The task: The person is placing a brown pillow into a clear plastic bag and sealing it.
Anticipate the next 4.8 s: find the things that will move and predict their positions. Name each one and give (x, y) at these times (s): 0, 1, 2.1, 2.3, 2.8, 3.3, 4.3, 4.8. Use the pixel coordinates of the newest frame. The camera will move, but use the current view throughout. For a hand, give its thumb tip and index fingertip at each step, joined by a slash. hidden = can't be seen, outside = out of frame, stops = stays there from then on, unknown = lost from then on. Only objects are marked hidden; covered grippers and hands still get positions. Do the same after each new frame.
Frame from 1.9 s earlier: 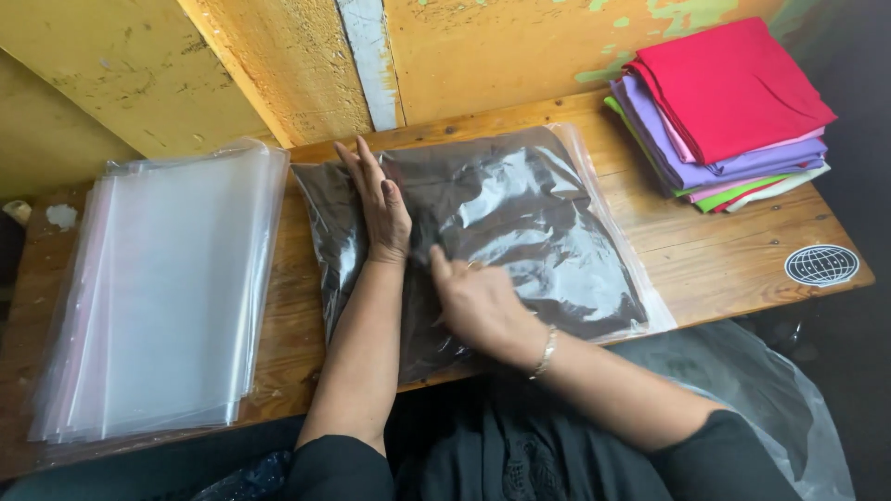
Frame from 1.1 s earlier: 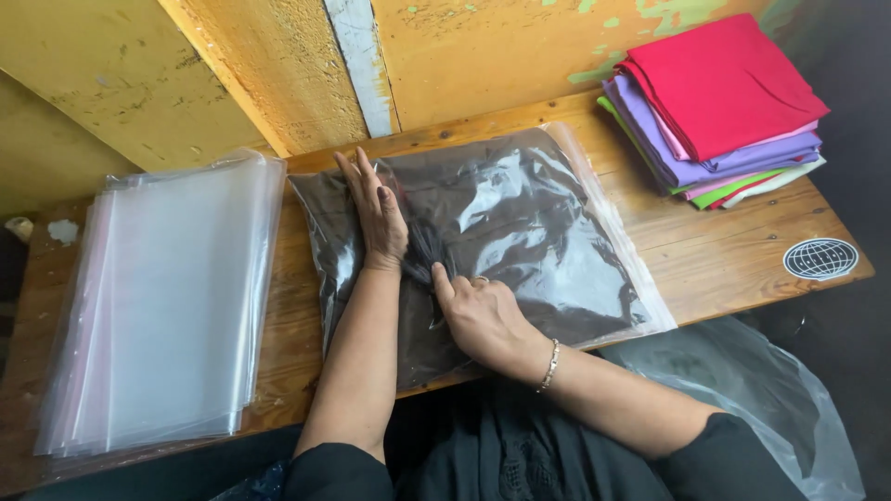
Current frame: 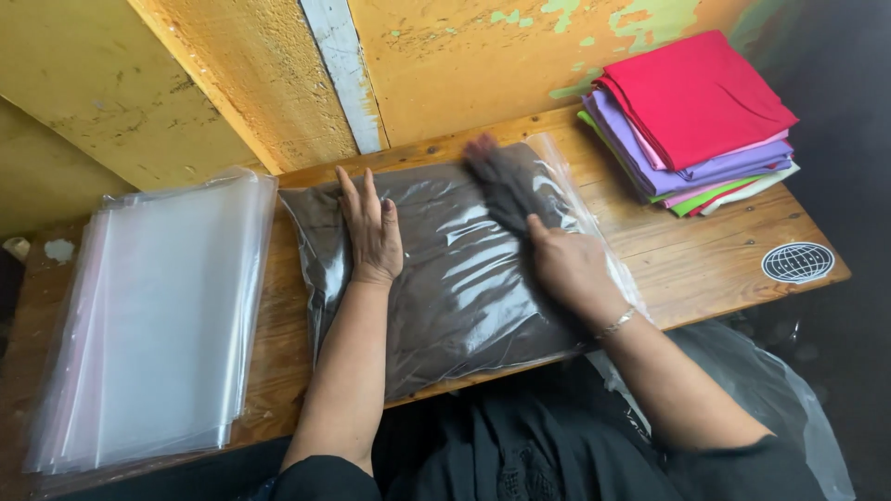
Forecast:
brown pillow in clear plastic bag: (448, 264) (448, 264) (448, 264) (448, 264) (452, 265) (451, 269) (478, 251) (448, 264)
dark feather duster: (540, 230) (564, 223) (483, 254) (525, 241) (623, 216) (635, 219) (635, 219) (614, 223)
left hand: (387, 202)/(365, 166) (396, 208)/(361, 166) (435, 218)/(400, 171) (428, 213)/(393, 180) (408, 228)/(384, 201) (412, 210)/(392, 179) (487, 277)/(456, 234) (474, 273)/(436, 233)
right hand: (545, 246)/(535, 221) (570, 237)/(566, 214) (501, 286)/(484, 248) (528, 265)/(515, 232) (620, 218)/(647, 206) (521, 350)/(524, 331) (572, 396)/(552, 370) (620, 257)/(636, 247)

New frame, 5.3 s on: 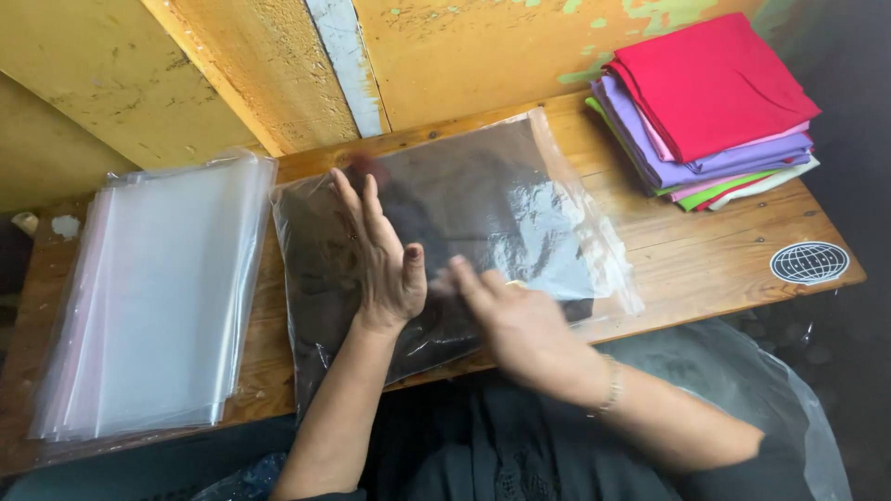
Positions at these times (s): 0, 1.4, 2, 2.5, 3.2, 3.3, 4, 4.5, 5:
dark feather duster: (434, 262) (501, 209) (628, 192) (632, 180) stops
left hand: (417, 252)/(365, 171) (428, 291)/(363, 195) (479, 272)/(425, 215) (487, 313)/(469, 244) (543, 186)/(513, 155) (538, 187)/(510, 154) (541, 209)/(525, 153) (549, 219)/(527, 160) (550, 220)/(532, 167)
right hand: (487, 307)/(460, 261) (524, 245)/(514, 216) (629, 206)/(639, 181) (559, 207)/(578, 206) (548, 219)/(550, 196) (543, 217)/(549, 184) (521, 217)/(504, 173) (509, 140)/(505, 134) (535, 138)/(529, 149)

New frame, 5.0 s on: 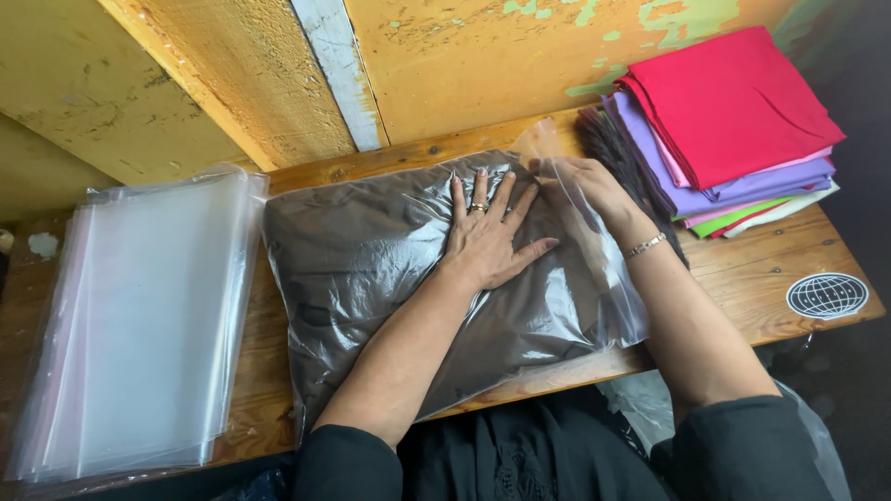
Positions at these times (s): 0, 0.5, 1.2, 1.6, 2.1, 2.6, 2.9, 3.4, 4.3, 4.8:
brown pillow in clear plastic bag: (439, 285) (443, 287) (436, 287) (438, 285) (432, 288) (432, 315) (431, 311) stops
left hand: (555, 245)/(536, 187) (559, 241)/(541, 190) (551, 235)/(531, 197) (551, 232)/(529, 198) (545, 224)/(522, 210) (553, 222)/(534, 186) (552, 214)/(533, 179) (555, 221)/(536, 170) (558, 221)/(537, 176) (557, 226)/(538, 183)
right hand: (540, 157)/(532, 166) (597, 171)/(531, 188) (602, 284)/(590, 290) (595, 323)/(595, 296) (569, 347)/(563, 339) (595, 343)/(588, 346) (610, 339)/(604, 348) (633, 349)/(634, 361) (625, 369)/(636, 367) (568, 162)/(563, 157)

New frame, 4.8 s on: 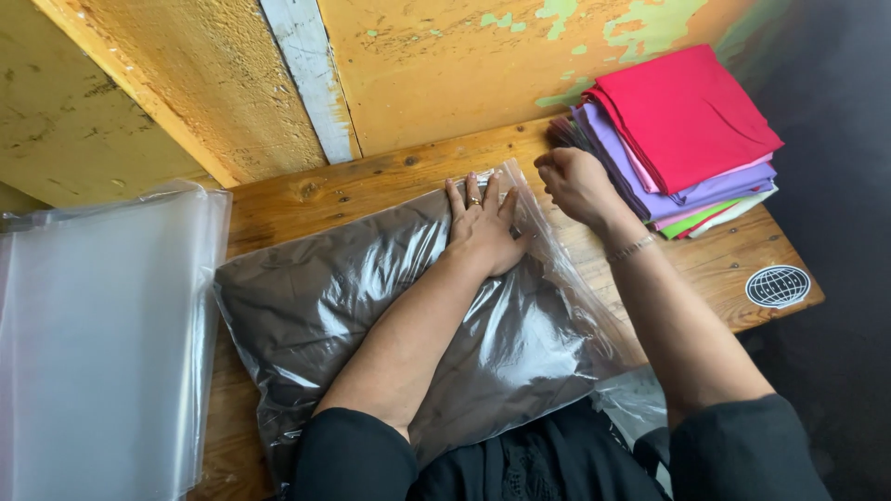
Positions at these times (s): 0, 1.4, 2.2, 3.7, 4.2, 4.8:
left hand: (535, 234)/(513, 192) (493, 168)/(490, 167) (497, 174)/(492, 173) (490, 167)/(487, 171) (499, 174)/(494, 171) (505, 172)/(499, 168)
right hand: (540, 170)/(534, 166) (495, 176)/(498, 168) (497, 186)/(499, 175) (504, 188)/(506, 184) (502, 193)/(504, 182) (509, 190)/(510, 187)

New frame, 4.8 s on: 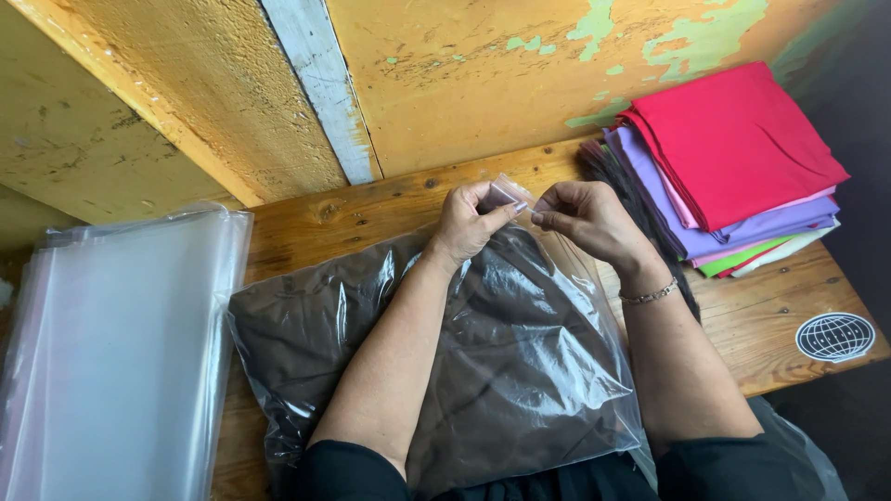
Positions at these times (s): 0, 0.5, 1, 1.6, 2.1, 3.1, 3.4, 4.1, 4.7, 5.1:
left hand: (529, 204)/(522, 200) (524, 208)/(523, 198) (517, 193)/(513, 190) (520, 191)/(523, 192) (514, 192)/(513, 190) (530, 219)/(526, 211) (533, 220)/(529, 211) (512, 202)/(511, 197) (524, 206)/(520, 197) (539, 235)/(527, 199)
right hand: (533, 221)/(534, 218) (530, 218)/(532, 217) (540, 212)/(540, 209) (528, 213)/(528, 205) (532, 217)/(531, 211) (532, 229)/(533, 223) (531, 223)/(532, 222) (538, 237)/(540, 241) (552, 258)/(551, 265) (558, 259)/(560, 263)

